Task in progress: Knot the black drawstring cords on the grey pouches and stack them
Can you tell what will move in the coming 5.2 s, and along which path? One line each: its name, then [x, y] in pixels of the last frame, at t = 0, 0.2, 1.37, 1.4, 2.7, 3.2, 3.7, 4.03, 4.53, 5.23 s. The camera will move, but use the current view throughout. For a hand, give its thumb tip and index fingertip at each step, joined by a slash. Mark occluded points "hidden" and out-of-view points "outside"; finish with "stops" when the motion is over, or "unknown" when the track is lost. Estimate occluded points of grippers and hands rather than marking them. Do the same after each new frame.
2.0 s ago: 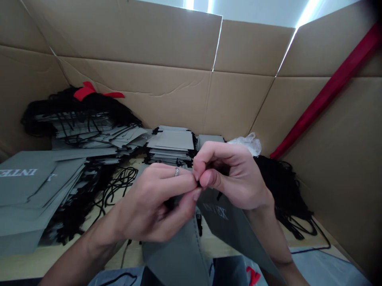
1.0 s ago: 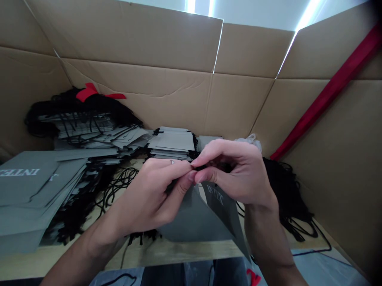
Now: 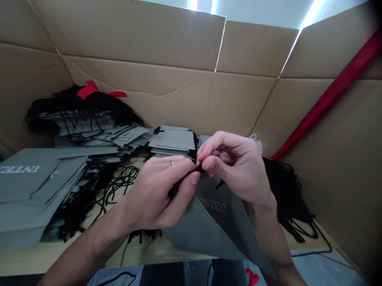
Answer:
grey INTEX drawstring pouch: [196, 226] [196, 216] [168, 165] [169, 165] [175, 209] [178, 222] [178, 221] [170, 207] [189, 175] [179, 226]
grey INTEX drawstring pouch: [236, 222] [239, 214] [236, 216] [236, 216] [230, 218] [230, 216] [222, 213] [235, 230] [219, 228] [215, 211]
left hand: [197, 177]/[192, 189] [198, 176]/[194, 189] [142, 118]/[154, 124] [142, 117]/[152, 122] [207, 174]/[197, 178] [204, 173]/[199, 172] [200, 171]/[203, 167] [186, 156]/[186, 155] [184, 148]/[181, 139] [206, 183]/[188, 153]
right hand: [194, 173]/[202, 161] [200, 172]/[204, 162] [202, 174]/[203, 156] [202, 174]/[199, 156] [201, 169]/[199, 168] [204, 162]/[206, 162] [193, 171]/[204, 167] [191, 191]/[193, 182] [199, 181]/[210, 187] [198, 171]/[195, 170]

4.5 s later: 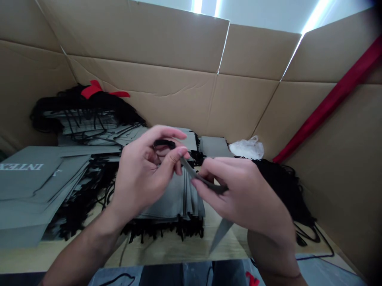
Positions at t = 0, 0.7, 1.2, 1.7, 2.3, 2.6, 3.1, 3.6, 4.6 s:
grey INTEX drawstring pouch: [194, 175] [185, 226] [192, 226] [170, 230] [166, 233] [172, 226] [175, 241] [195, 226] [189, 226]
grey INTEX drawstring pouch: [223, 229] [221, 212] [220, 210] [217, 213] [209, 209] [214, 212] [218, 233] [221, 214] [208, 211]
left hand: [190, 148]/[186, 139] [212, 184]/[194, 153] [194, 169]/[202, 165] [190, 162]/[203, 171] [192, 164]/[203, 167] [189, 175]/[192, 177] [191, 180]/[192, 182] [195, 183]/[197, 181] [192, 170]/[192, 170]
right hand: [203, 182]/[215, 188] [203, 171]/[201, 171] [212, 169]/[211, 168] [212, 169]/[211, 173] [209, 168]/[208, 164] [207, 172]/[204, 172] [205, 182]/[202, 184] [211, 171]/[207, 177] [206, 170]/[206, 169]

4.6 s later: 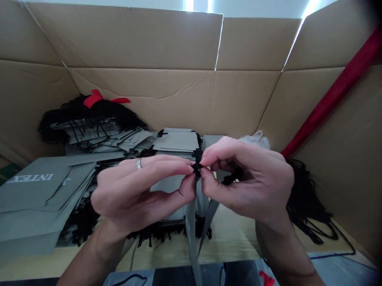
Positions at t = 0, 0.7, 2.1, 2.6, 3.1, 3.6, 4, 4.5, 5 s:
grey INTEX drawstring pouch: [191, 230] [164, 224] [166, 221] [172, 230] [185, 221] [185, 205] [187, 215] [184, 221] [177, 223]
grey INTEX drawstring pouch: [210, 214] [208, 204] [235, 234] [230, 234] [228, 229] [236, 235] [244, 239] [241, 221] [225, 219]
left hand: [192, 172]/[191, 172] [207, 174]/[202, 152] [209, 180]/[194, 166] [207, 181]/[199, 169] [211, 189]/[212, 183] [204, 186]/[206, 183] [202, 200]/[209, 196] [198, 177]/[199, 187] [198, 176]/[204, 174]
right hand: [206, 171]/[206, 170] [207, 165]/[209, 166] [199, 185]/[194, 161] [204, 170]/[204, 168] [206, 168]/[203, 171] [200, 191]/[201, 182] [206, 194]/[210, 188] [206, 182]/[214, 160] [215, 169]/[213, 171]

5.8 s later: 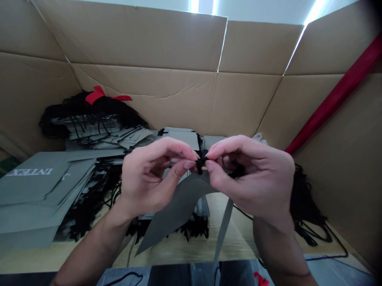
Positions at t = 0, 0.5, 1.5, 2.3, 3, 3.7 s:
grey INTEX drawstring pouch: [176, 208] [167, 210] [176, 206] [174, 226] [177, 221] [171, 226]
grey INTEX drawstring pouch: [225, 222] [240, 228] [237, 235] [234, 235] [233, 234] [235, 231]
left hand: [194, 161]/[195, 160] [204, 176]/[203, 180] [207, 191]/[199, 211] [207, 188]/[202, 207] [204, 185]/[192, 206] [203, 178]/[192, 196]
right hand: [207, 164]/[209, 162] [201, 188]/[201, 160] [199, 206]/[208, 189] [200, 210]/[206, 188] [206, 201]/[209, 166] [205, 170]/[216, 167]

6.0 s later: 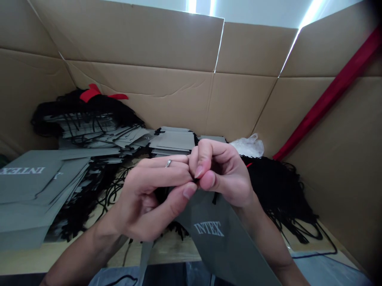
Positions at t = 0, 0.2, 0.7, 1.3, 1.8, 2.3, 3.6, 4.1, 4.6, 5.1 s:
grey INTEX drawstring pouch: [160, 232] [163, 229] [175, 213] [175, 212] [178, 215] [179, 220] [179, 223] [179, 212] [179, 212] [181, 182]
grey INTEX drawstring pouch: [227, 242] [231, 240] [236, 217] [235, 213] [232, 222] [212, 217] [219, 223] [240, 217] [240, 217] [226, 204]
right hand: [201, 189]/[205, 181] [196, 194]/[201, 171] [198, 175]/[205, 159] [196, 174]/[204, 149] [234, 135]/[226, 139] [241, 137]/[232, 135] [240, 126]/[227, 137] [220, 156]/[225, 157] [208, 162]/[204, 157] [210, 151]/[211, 142]

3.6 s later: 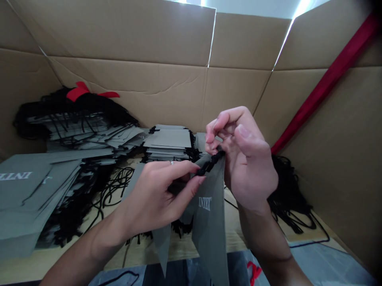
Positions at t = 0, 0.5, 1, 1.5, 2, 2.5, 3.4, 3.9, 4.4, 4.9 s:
grey INTEX drawstring pouch: [172, 224] [171, 212] [171, 212] [173, 181] [171, 151] [156, 187] [155, 185] [155, 192] [156, 191] [157, 189]
grey INTEX drawstring pouch: [210, 222] [232, 215] [233, 215] [219, 202] [220, 196] [210, 209] [205, 208] [208, 204] [209, 205] [212, 205]
left hand: [202, 179]/[201, 178] [196, 170]/[195, 169] [193, 169]/[194, 171] [179, 163]/[182, 168] [151, 157]/[171, 147] [131, 201]/[150, 185] [150, 167]/[148, 164] [140, 169]/[136, 165] [136, 171]/[136, 165] [139, 168]/[137, 164]
right hand: [230, 120]/[219, 133] [212, 152]/[216, 154] [201, 159]/[196, 154] [202, 148]/[203, 138] [204, 146]/[193, 146] [184, 180]/[173, 184] [175, 177]/[175, 161] [182, 179]/[187, 174] [181, 183]/[187, 179] [187, 185]/[189, 179]

